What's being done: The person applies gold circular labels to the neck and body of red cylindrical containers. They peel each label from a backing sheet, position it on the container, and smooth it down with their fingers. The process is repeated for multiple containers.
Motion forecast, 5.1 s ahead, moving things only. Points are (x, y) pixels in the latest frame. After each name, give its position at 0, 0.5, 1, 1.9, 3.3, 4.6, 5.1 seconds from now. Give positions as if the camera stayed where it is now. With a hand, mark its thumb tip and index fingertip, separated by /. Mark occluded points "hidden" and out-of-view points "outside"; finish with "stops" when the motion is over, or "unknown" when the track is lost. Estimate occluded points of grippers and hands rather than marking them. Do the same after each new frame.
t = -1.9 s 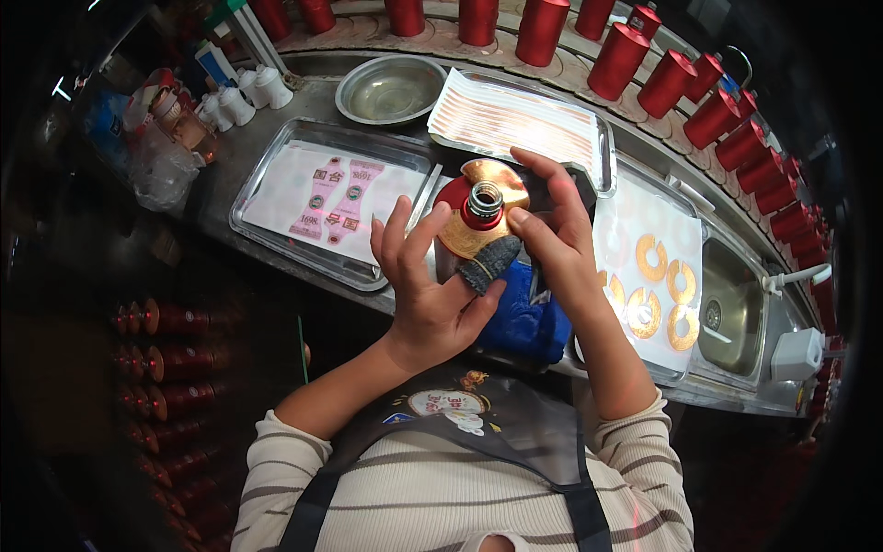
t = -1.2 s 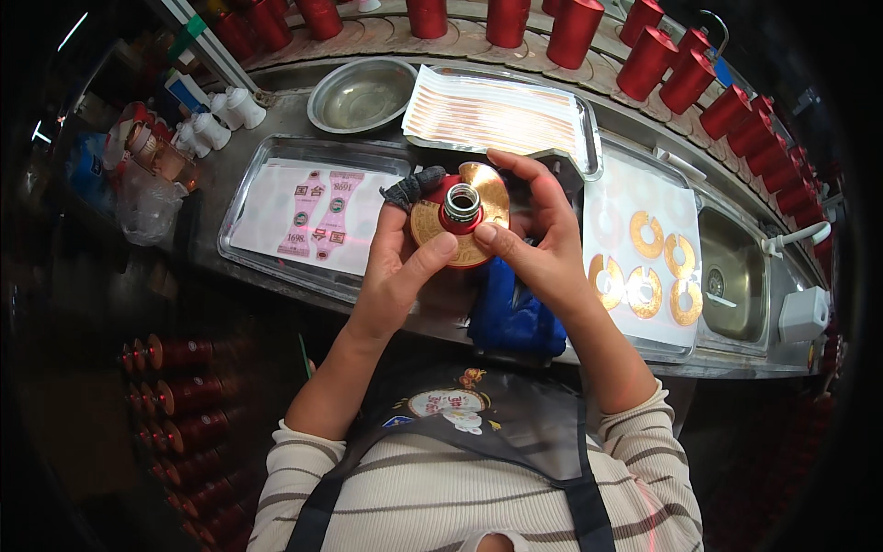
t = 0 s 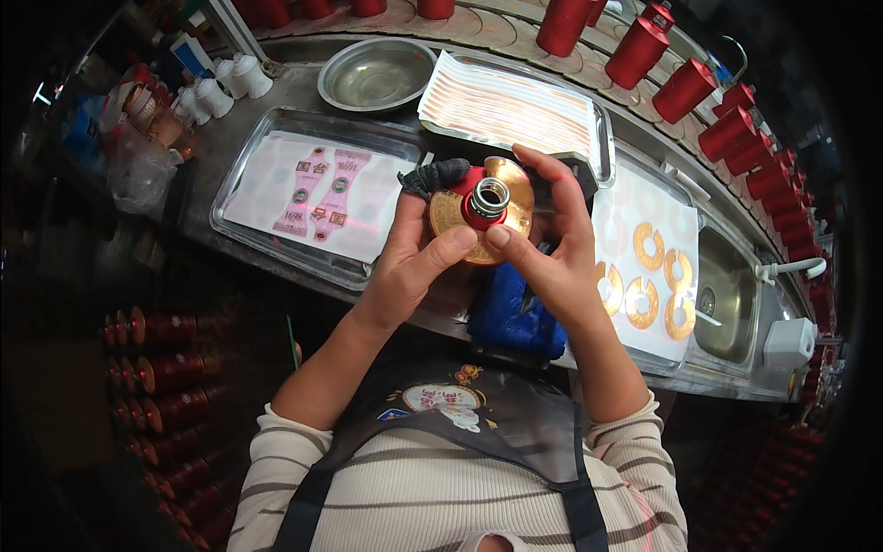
red cylindrical bottle: (477, 228) (477, 227) (467, 232) (464, 245) stops
gold ring label: (481, 224) (482, 224) (472, 221) (467, 237) stops
left hand: (465, 229)/(456, 168) (478, 247)/(450, 170) (497, 265)/(440, 185) (465, 311)/(462, 179) (462, 261)/(480, 187) (465, 268)/(479, 194) (471, 269)/(480, 189)
right hand: (491, 231)/(515, 155) (505, 224)/(519, 157) (507, 214)/(512, 152) (510, 228)/(520, 161) (494, 253)/(501, 202) (488, 254)/(500, 203) (489, 260)/(497, 204)

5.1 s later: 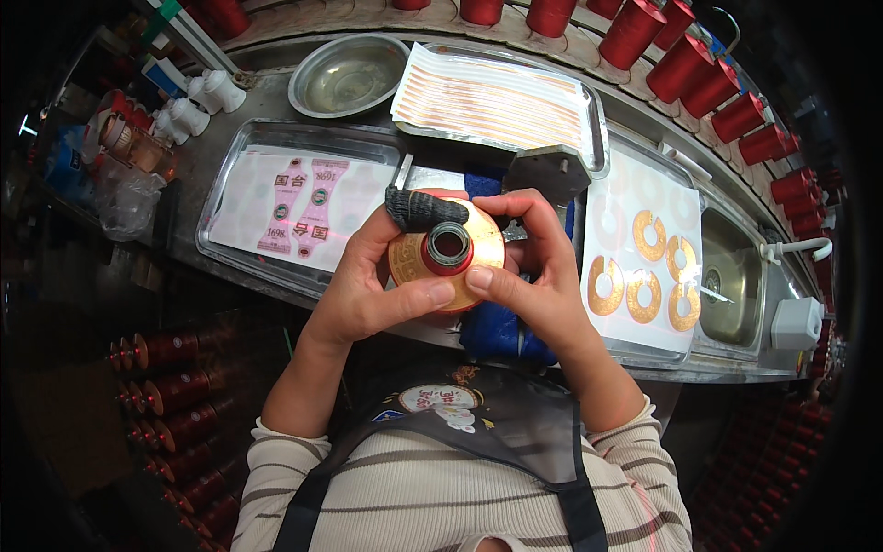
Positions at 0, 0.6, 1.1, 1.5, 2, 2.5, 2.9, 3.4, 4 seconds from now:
dark blue scraper: hidden hidden hidden hidden hidden hidden hidden (538, 261) (527, 202)
left hand: (447, 290)/(455, 199) (449, 290)/(456, 197) (450, 300)/(433, 198) stops
right hand: (469, 276)/(477, 211) (479, 251)/(482, 204) (462, 279)/(482, 205) (466, 288)/(477, 208) (471, 276)/(473, 212) (471, 258)/(471, 210) (471, 262)/(472, 212) (535, 187)/(519, 184) (518, 214)/(520, 182)

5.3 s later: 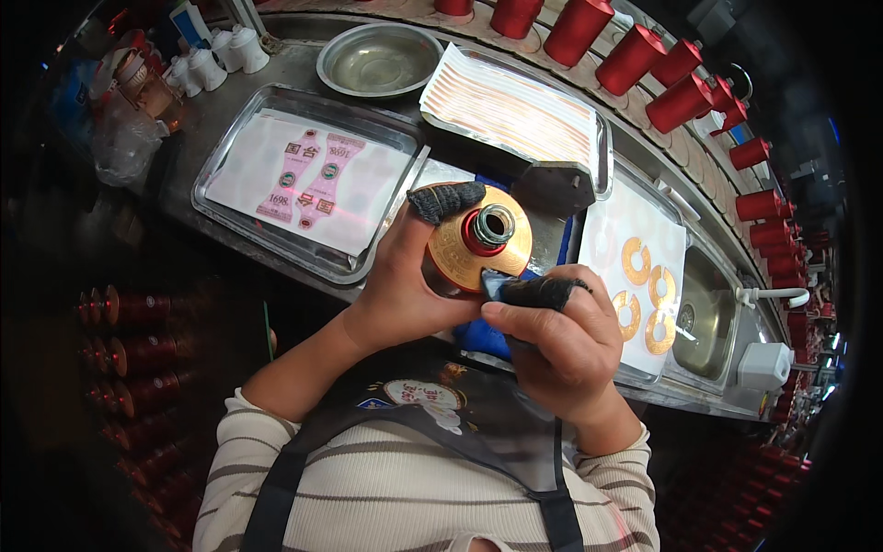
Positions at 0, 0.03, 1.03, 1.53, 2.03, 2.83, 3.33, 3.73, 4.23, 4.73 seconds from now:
red cylindrical bottle: (473, 247) (472, 245) (460, 223) (449, 219) (449, 223) (462, 207) (447, 199) (467, 199) (450, 208) (443, 217)
gold ring label: (479, 240) (477, 238) (469, 212) (466, 209) (466, 213) (476, 198) (470, 182) (474, 185) (455, 194) (452, 211)
dark blue scraper: (502, 290) (493, 295) (466, 268) (517, 254) (499, 256) (515, 242) (521, 240) (488, 249) (498, 253) (534, 195)
left hand: (491, 299)/(470, 200) (492, 296)/(470, 197) (499, 267)/(444, 175) (465, 288)/(430, 169) (475, 284)/(426, 174) (489, 271)/(438, 158) (479, 281)/(453, 192) (479, 246)/(439, 160) (478, 247)/(432, 164) (459, 265)/(445, 168)
right hand: (515, 320)/(500, 303) (508, 326)/(491, 310) (489, 293)/(466, 273) (504, 260)/(511, 240) (485, 269)/(486, 247) (498, 256)/(496, 227) (497, 247)/(505, 224) (472, 252)/(464, 231) (471, 281)/(462, 256) (503, 183)/(516, 167)

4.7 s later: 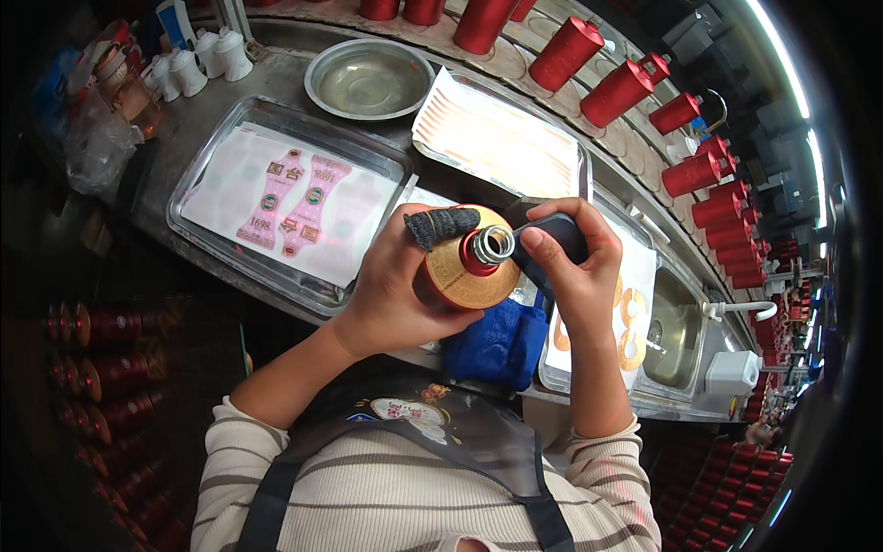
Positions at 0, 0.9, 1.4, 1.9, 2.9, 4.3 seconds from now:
red cylindrical bottle: (464, 265) (443, 265) (459, 262) (458, 267) (451, 234) (525, 308)
gold ring label: (472, 259) (458, 257) (477, 258) (470, 262) (455, 211) hidden
dark blue scraper: (549, 246) (541, 269) (518, 187) (537, 202) (518, 340) hidden
left hand: (475, 308)/(469, 220) (473, 324)/(446, 257) (470, 319)/(449, 204) (469, 321)/(460, 220) (480, 276)/(432, 202) (562, 293)/(563, 250)
right hand: (522, 234)/(533, 218) (530, 252)/(539, 235) (490, 202)/(495, 180) (509, 192)/(516, 175) (494, 341)/(512, 318) (537, 328)/(558, 277)

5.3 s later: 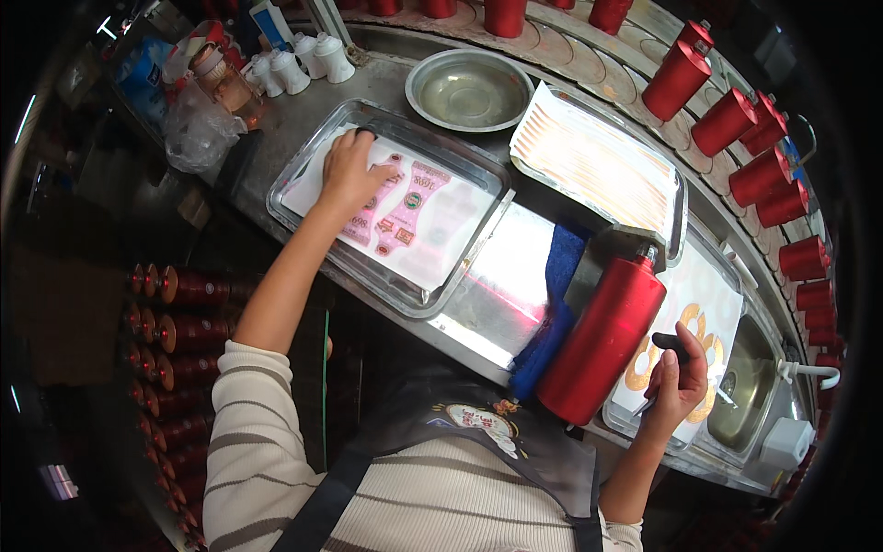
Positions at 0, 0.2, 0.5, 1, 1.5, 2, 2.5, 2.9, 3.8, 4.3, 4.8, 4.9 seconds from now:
red cylindrical bottle: (603, 339) (603, 339) (603, 339) (603, 339) (603, 339) (603, 339) (604, 338) (606, 339) (619, 350) stops
dark blue scraper: (647, 404) (647, 409) (649, 406) (649, 405) (648, 402) (637, 406) (625, 411) (614, 415) (625, 418) hidden hidden hidden
pink printed label: (370, 203) (360, 193) (367, 179) (364, 179) (365, 173) (370, 168) (524, 353) (665, 438) (637, 357) (619, 353) stops
left hand: (396, 173)/(377, 148) (362, 166)/(341, 140) (375, 152)/(369, 125) (377, 144)/(369, 126) (374, 135)/(365, 120) (354, 127)/(348, 124) (463, 296)/(488, 262) (660, 369)/(708, 319) (598, 351)/(633, 259) (576, 410)/(623, 331) (583, 400)/(603, 296) (579, 394)/(593, 291)
right hand: (666, 353)/(678, 327) (667, 359)/(681, 330) (671, 357)/(684, 329) (670, 356)/(682, 330) (668, 353)/(678, 329) (632, 369)/(659, 336) (605, 367)/(648, 319) (635, 361)/(646, 321) (598, 404)/(652, 338) (596, 403)/(634, 337) (604, 379)/(652, 314) (602, 384)/(651, 321)

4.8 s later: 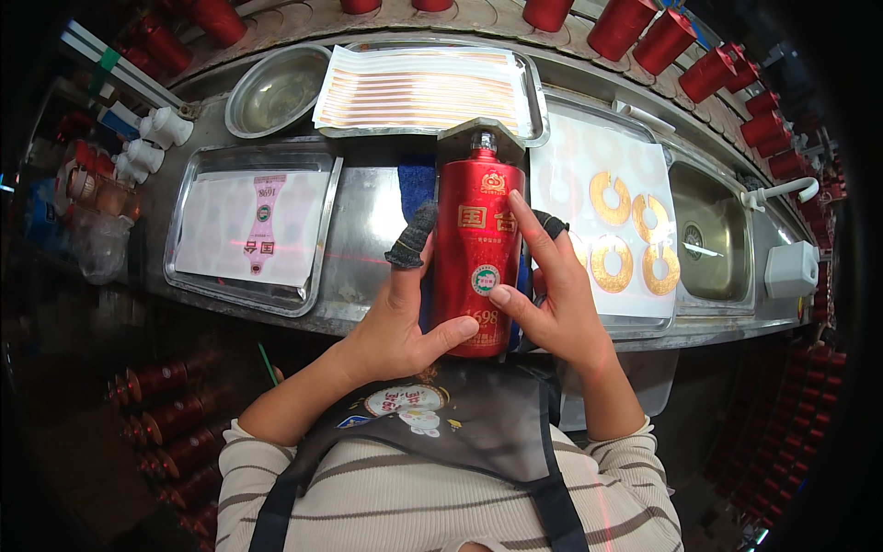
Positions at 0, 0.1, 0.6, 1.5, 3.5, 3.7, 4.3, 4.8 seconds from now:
left hand: (477, 327)/(436, 210) (471, 323)/(426, 211) (464, 322)/(431, 217) (472, 337)/(461, 237) (469, 331)/(447, 219) (474, 333)/(458, 229) (475, 336)/(464, 230) (476, 351)/(439, 221)
right hand: (490, 295)/(513, 201) (490, 302)/(513, 209) (488, 297)/(500, 212) (488, 303)/(507, 209) (492, 319)/(512, 211) (488, 324)/(501, 222) (488, 323)/(507, 219) (593, 246)/(597, 216)

